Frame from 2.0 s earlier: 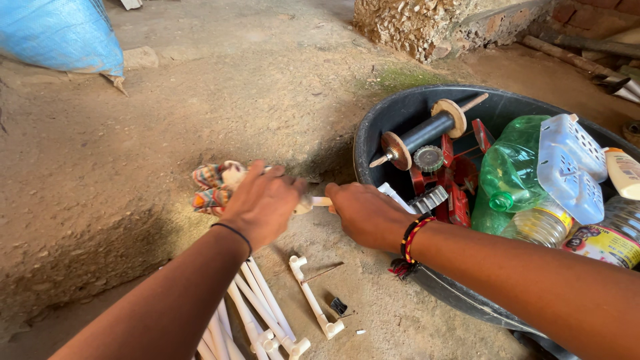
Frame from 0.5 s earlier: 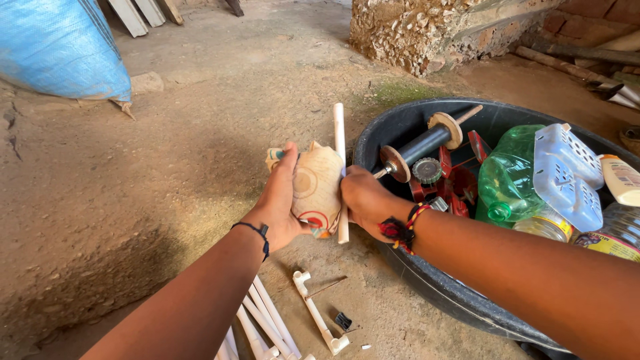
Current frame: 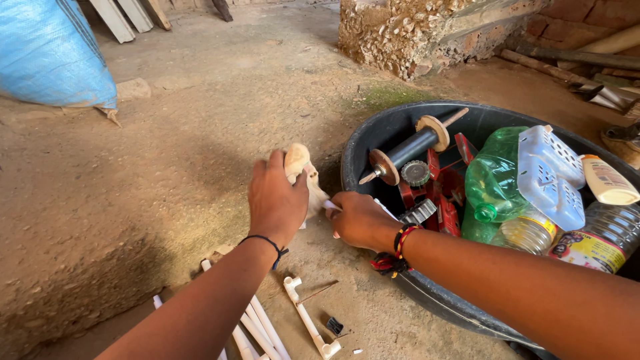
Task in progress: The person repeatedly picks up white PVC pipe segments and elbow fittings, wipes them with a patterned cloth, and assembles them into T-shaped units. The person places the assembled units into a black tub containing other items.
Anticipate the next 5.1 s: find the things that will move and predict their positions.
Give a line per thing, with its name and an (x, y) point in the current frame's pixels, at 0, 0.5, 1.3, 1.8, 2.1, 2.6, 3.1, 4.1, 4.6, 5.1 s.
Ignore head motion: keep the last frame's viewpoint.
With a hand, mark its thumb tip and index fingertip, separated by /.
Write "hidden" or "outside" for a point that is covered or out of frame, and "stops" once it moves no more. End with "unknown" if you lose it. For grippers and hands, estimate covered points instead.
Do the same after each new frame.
patterned beige cloth: (305, 180) (322, 210) (310, 193) (311, 179) (311, 173) (326, 188) (286, 200) (269, 245) (288, 240) (299, 244)
straight white PVC pipe: (331, 206) (333, 203) (336, 197) (334, 183) (339, 178) (346, 190) (320, 199) (325, 267) (322, 271) (325, 277)
left hand: (305, 173)/(287, 159) (308, 239)/(326, 189) (292, 206)/(313, 168) (283, 175)/(305, 162) (288, 171)/(310, 154) (299, 188)/(320, 170) (265, 209)/(283, 185) (293, 241)/(287, 229) (300, 220)/(297, 198) (309, 228)/(305, 212)
right hand: (333, 223)/(333, 216) (335, 231)/(337, 225) (332, 206)/(334, 201) (331, 192)/(333, 188) (335, 185)/(343, 183) (341, 194)/(346, 193) (337, 197)/(341, 199) (307, 234)/(315, 239) (308, 223)/(314, 217) (319, 225)/(327, 225)

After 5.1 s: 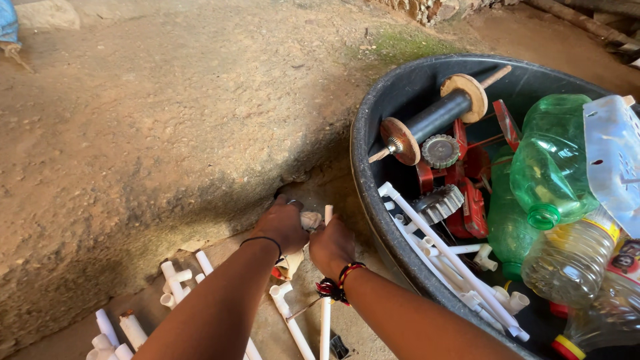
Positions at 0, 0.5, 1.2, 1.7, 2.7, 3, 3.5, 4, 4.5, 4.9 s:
patterned beige cloth: (293, 256) (288, 255) (281, 283) (275, 244) (309, 288) (304, 287) (294, 287) (301, 271) (289, 274) (288, 280)
straight white PVC pipe: (326, 295) (335, 289) (366, 323) (372, 334) (396, 350) (400, 352) (406, 357) (405, 357) outside outside
white PVC tee fitting: hidden hidden (306, 238) (328, 254) hidden hidden hidden (339, 265) (329, 271) (321, 274)
left hand: (306, 236)/(300, 212) (301, 224)/(291, 227) (296, 260)/(286, 248) (272, 212)/(277, 208) (315, 251)/(321, 234) (305, 250)/(303, 233) (298, 237)/(311, 252) (306, 248)/(310, 229) (298, 252)/(305, 224) (296, 258)/(301, 217)
right hand: (318, 228)/(328, 225) (311, 239)/(313, 233) (311, 249)/(328, 270) (324, 261)/(331, 250) (334, 269)/(331, 247) (334, 281)/(327, 258) (325, 289)/(330, 263) (335, 292)/(343, 263) (325, 303)/(342, 292) (323, 313)/(331, 317)

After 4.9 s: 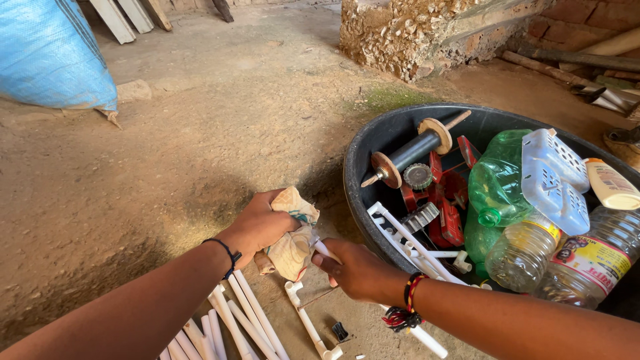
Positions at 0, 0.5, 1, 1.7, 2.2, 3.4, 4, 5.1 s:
patterned beige cloth: (292, 240) (289, 239) (285, 241) (286, 243) (287, 244) (287, 247) (288, 251) (294, 254)
straight white PVC pipe: (380, 300) (386, 295) (388, 292) (380, 291) (394, 289) (378, 299) (380, 299) (375, 280)
left hand: (297, 224)/(301, 203) (295, 224)/(304, 209) (295, 224)/(300, 204) (293, 226)/(299, 210) (296, 227)/(297, 210) (292, 230)/(294, 207) (298, 237)/(293, 208) (299, 227)/(287, 224)
right hand: (313, 256)/(320, 267) (318, 258)/(325, 264) (318, 260)/(330, 269) (314, 264)/(326, 268) (321, 252)/(332, 261) (319, 251)/(333, 272) (321, 257)/(329, 266) (329, 253)/(327, 255)

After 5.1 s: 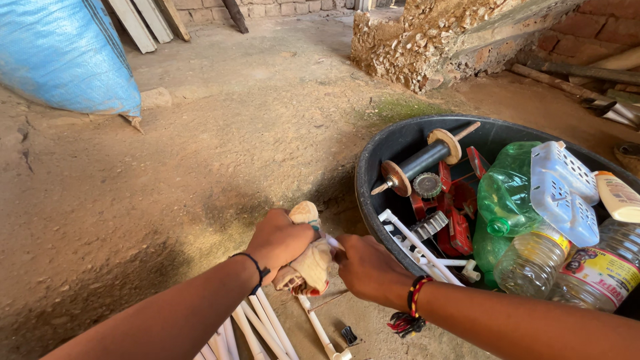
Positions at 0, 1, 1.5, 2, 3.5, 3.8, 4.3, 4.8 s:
patterned beige cloth: (307, 258) (289, 235) (287, 237) (293, 246) (292, 252) (291, 253) (293, 255) (262, 240)
straight white PVC pipe: (385, 285) (374, 290) (378, 286) (390, 290) (390, 296) (389, 299) (396, 295) (357, 291)
white PVC tee fitting: (324, 234) (319, 213) (319, 215) (321, 220) (314, 225) (315, 226) (322, 230) (309, 222)
left hand: (312, 232)/(301, 229) (302, 211)/(310, 217) (304, 211)/(308, 218) (314, 226)/(308, 214) (312, 233)/(308, 222) (311, 235)/(309, 226) (312, 234)/(309, 228) (269, 187)/(275, 219)
right hand: (341, 258)/(339, 260) (322, 244)/(333, 243) (322, 250)/(322, 253) (328, 251)/(329, 255) (325, 253)/(334, 273) (327, 255)/(326, 268) (327, 249)/(332, 261) (312, 237)/(306, 252)

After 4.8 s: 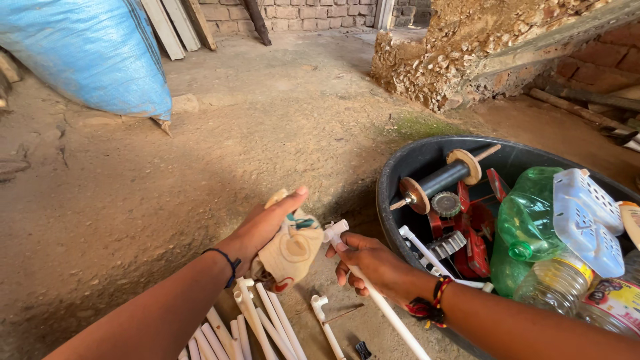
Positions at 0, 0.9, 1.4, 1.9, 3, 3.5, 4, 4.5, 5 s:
patterned beige cloth: (291, 246) (288, 286) (282, 291) (285, 292) (280, 295) (277, 287) (279, 296) (280, 288) (280, 263)
straight white PVC pipe: (381, 302) (341, 314) (351, 321) (349, 321) (335, 309) (351, 293) (348, 294) (351, 303) (354, 307)
white PVC tee fitting: (335, 231) (311, 269) (321, 252) (314, 249) (309, 253) (301, 243) (310, 249) (307, 243) (296, 218)
left hand: (301, 195)/(303, 226) (314, 247)/(300, 253) (311, 251)/(307, 273) (312, 256)/(292, 256) (306, 265)/(292, 259) (298, 252)/(283, 252) (310, 261)/(290, 246) (302, 254)/(302, 241) (294, 222)/(290, 217)
right hand: (337, 245)/(330, 261) (312, 277)/(313, 288) (324, 260)/(321, 275) (329, 271)/(328, 261) (326, 287)/(325, 286) (329, 262)/(324, 254) (319, 257)/(316, 264) (318, 262)/(317, 280) (323, 263)/(314, 261)

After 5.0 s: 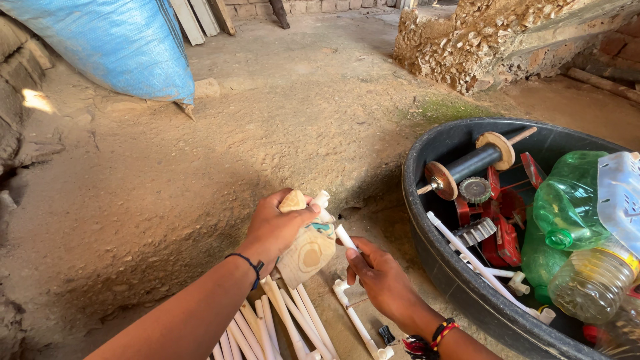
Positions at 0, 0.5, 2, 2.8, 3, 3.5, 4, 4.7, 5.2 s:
patterned beige cloth: (305, 248) (306, 252) (323, 249) (326, 249) (327, 249) (328, 261) (327, 258) (302, 239) (304, 251)
straight white PVC pipe: (380, 295) (385, 288) (391, 282) (390, 282) (390, 283) (390, 284) (383, 285) (341, 255) (348, 248)
white PVC tee fitting: (321, 203) (326, 207) (339, 190) (334, 195) (337, 195) (338, 196) (335, 198) (297, 182) (307, 195)
left hand: (319, 207)/(314, 202) (323, 216)/(317, 210) (341, 207)/(340, 186) (336, 204)/(332, 198) (339, 203)/(333, 199) (347, 224)/(336, 198) (344, 220)/(335, 203) (306, 201)/(290, 188) (316, 210)/(301, 201)
right hand: (349, 249)/(338, 248) (353, 246)/(342, 238) (355, 227)/(346, 241) (353, 233)/(345, 239) (356, 231)/(342, 241) (356, 230)/(354, 249) (352, 233)/(347, 248) (348, 259)/(352, 267) (362, 253)/(359, 265)

